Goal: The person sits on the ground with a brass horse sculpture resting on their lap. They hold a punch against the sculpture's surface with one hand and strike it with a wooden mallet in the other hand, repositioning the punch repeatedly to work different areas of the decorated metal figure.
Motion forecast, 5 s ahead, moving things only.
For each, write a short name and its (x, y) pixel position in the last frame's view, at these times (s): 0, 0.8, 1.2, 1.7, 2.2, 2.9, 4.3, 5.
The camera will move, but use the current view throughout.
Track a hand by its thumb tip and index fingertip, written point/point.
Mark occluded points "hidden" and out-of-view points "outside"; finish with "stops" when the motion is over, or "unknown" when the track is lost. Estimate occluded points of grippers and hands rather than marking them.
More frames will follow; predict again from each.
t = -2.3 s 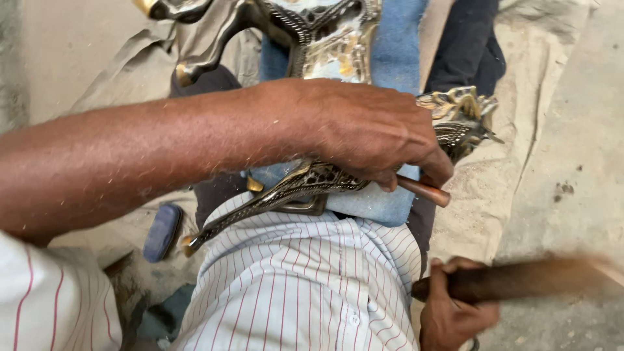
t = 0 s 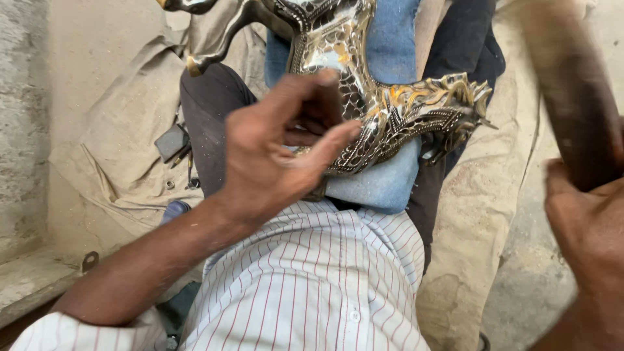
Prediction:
small brown punch: (330, 98) (299, 57) (356, 47) (368, 45) (375, 52) (380, 66) (375, 90) (369, 100)
long dark wooden mallet stick: hidden (507, 174) (549, 131) outside outside (612, 127) (580, 166) (576, 193)
left hand: (358, 130)/(347, 84) (306, 103)/(311, 68) (349, 81)/(365, 13) (360, 88)/(378, 23) (361, 90)/(385, 32) (364, 106)/(392, 46) (355, 123)/(390, 74) (346, 128)/(389, 80)

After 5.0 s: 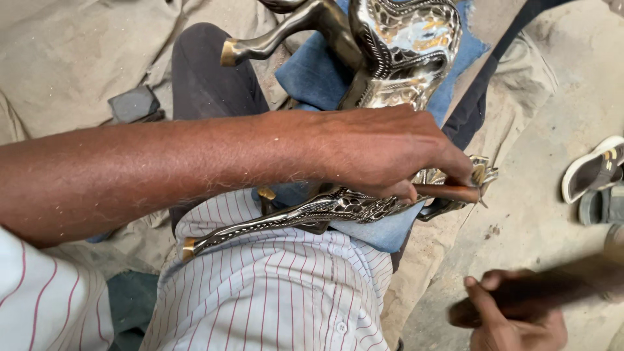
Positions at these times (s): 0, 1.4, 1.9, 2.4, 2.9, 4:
small brown punch: (444, 192) (475, 22) (490, 39) (490, 36) (494, 31) (495, 37)
long dark wooden mallet stick: (546, 290) (569, 155) (527, 121) (564, 101) (613, 98) (547, 86)
left hand: (413, 207)/(468, 184) (467, 62)/outside (464, 63)/(509, 3) (462, 65)/(510, 4) (462, 65)/(517, 1) (462, 72)/(522, 9)
right hand: (470, 286)/(497, 281) (474, 212)/(498, 204) (507, 191)/(531, 189) (518, 188)/(541, 186) (528, 177)/(552, 178) (519, 164)/(538, 179)

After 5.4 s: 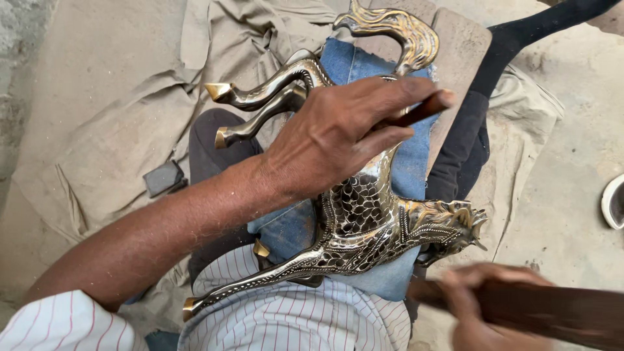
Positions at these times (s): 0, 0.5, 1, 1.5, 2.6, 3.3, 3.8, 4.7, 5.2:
small brown punch: (421, 110) (411, 115) (415, 118) (421, 120) (422, 129) (423, 133) (390, 116) (404, 133) (406, 131)
long dark wooden mallet stick: (527, 309) (556, 160) (575, 132) (495, 134) (581, 265) (569, 300) (521, 288) (582, 134) (590, 185)
left hand: (411, 139)/(433, 88) (402, 141)/(417, 97) (402, 141)/(424, 95) (405, 143)/(432, 103) (410, 149)/(441, 111) (408, 149)/(450, 112) (394, 146)/(405, 99) (395, 151)/(411, 123) (392, 152)/(415, 112)
right hand: (454, 269)/(494, 263) (495, 255)/(542, 233) (501, 221)/(542, 209) (490, 209)/(531, 193) (493, 261)/(528, 254) (490, 271)/(519, 266) (410, 273)/(437, 263) (521, 223)/(546, 210) (518, 224)/(552, 210)

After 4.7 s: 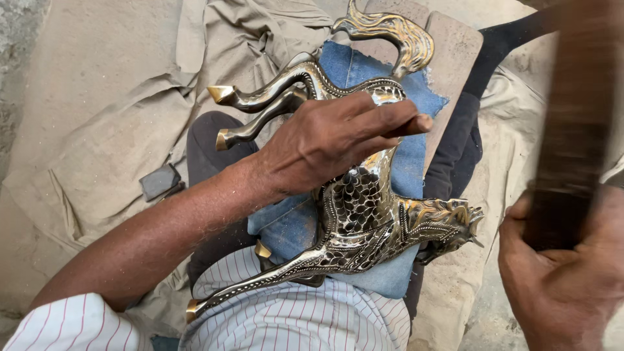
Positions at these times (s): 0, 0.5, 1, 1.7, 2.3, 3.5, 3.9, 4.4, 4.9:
small brown punch: (407, 128) (409, 126) (412, 127) (415, 130) (418, 135) (385, 107) (388, 105) (391, 108) (396, 110)
long dark wooden mallet stick: (575, 127) (585, 175) (537, 173) (522, 197) (588, 275) (591, 138) (580, 98) (602, 171) (581, 132)
left hand: (398, 146)/(413, 118) (395, 147)/(418, 107) (399, 146)/(423, 108) (407, 146)/(432, 117) (400, 150)/(441, 124) (384, 137)/(389, 84) (384, 135)/(393, 83) (385, 136)/(398, 84) (385, 138)/(404, 87)
right hand: (519, 214)/(543, 200) (517, 216)/(550, 200) (518, 237)/(544, 227) (513, 252)/(531, 251) (516, 264)/(532, 261) (548, 243)/(570, 226) (552, 212)/(573, 193) (555, 191)/(571, 175) (535, 189)/(548, 174)

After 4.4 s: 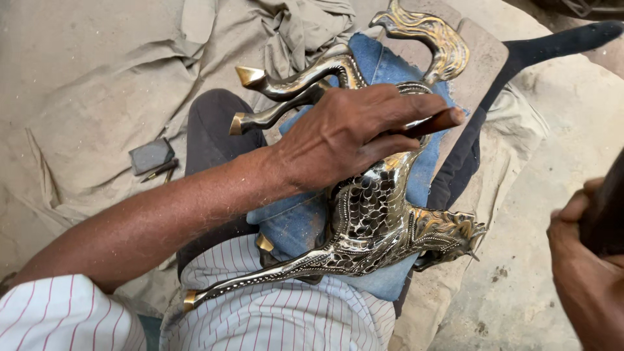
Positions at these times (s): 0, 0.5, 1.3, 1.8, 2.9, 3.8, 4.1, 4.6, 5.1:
small brown punch: (431, 125) (434, 128) (435, 134) (434, 140) (434, 151) (443, 134) (443, 138) (413, 103) outside
long dark wooden mallet stick: (607, 210) (597, 171) (547, 182) (574, 205) (542, 239) (598, 293) (539, 208) (501, 327) outside
left hand: (418, 152)/(444, 103) (417, 154)/(449, 107) (413, 154)/(450, 113) (414, 158)/(455, 117) (417, 164)/(460, 130) (421, 155)/(467, 113) (424, 154)/(464, 116) (404, 152)/(420, 92) outside
right hand: (559, 221)/(577, 209) (543, 217)/(559, 206) (533, 252)/(554, 243) (533, 270)/(555, 265) (516, 292)/(540, 264) (544, 278)/(562, 279) (533, 277)/(556, 272) (437, 281)/(460, 285) (399, 278)/(425, 283)

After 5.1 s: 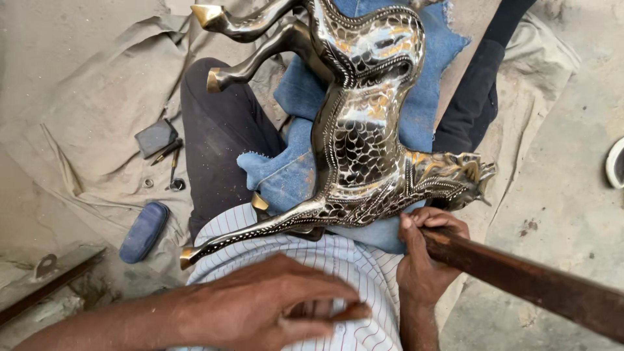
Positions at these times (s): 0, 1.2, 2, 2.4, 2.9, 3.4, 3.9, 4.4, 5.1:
small brown punch: (331, 314) (396, 219) (397, 231) (396, 233) (395, 236) (396, 237) (396, 240) (399, 241) (401, 243)
long dark wooden mallet stick: (527, 283) (488, 313) (483, 278) (506, 310) (472, 279) (473, 283) (501, 301) (510, 327) (509, 339)
left hand: (331, 331)/(357, 298) (380, 235)/(419, 215) (370, 246)/(420, 224) (368, 249)/(420, 230) (365, 252)/(411, 231) (365, 249)/(413, 236) (365, 251)/(413, 236) (366, 250)/(414, 240) (370, 250)/(420, 246)
right hand: (404, 222)/(431, 224) (422, 294)/(450, 290) (452, 296)/(465, 298) (442, 297)/(456, 296) (437, 297)/(453, 297) (438, 298)/(454, 299) (437, 301)/(450, 307) (437, 300)/(452, 306) (438, 300)/(456, 304)

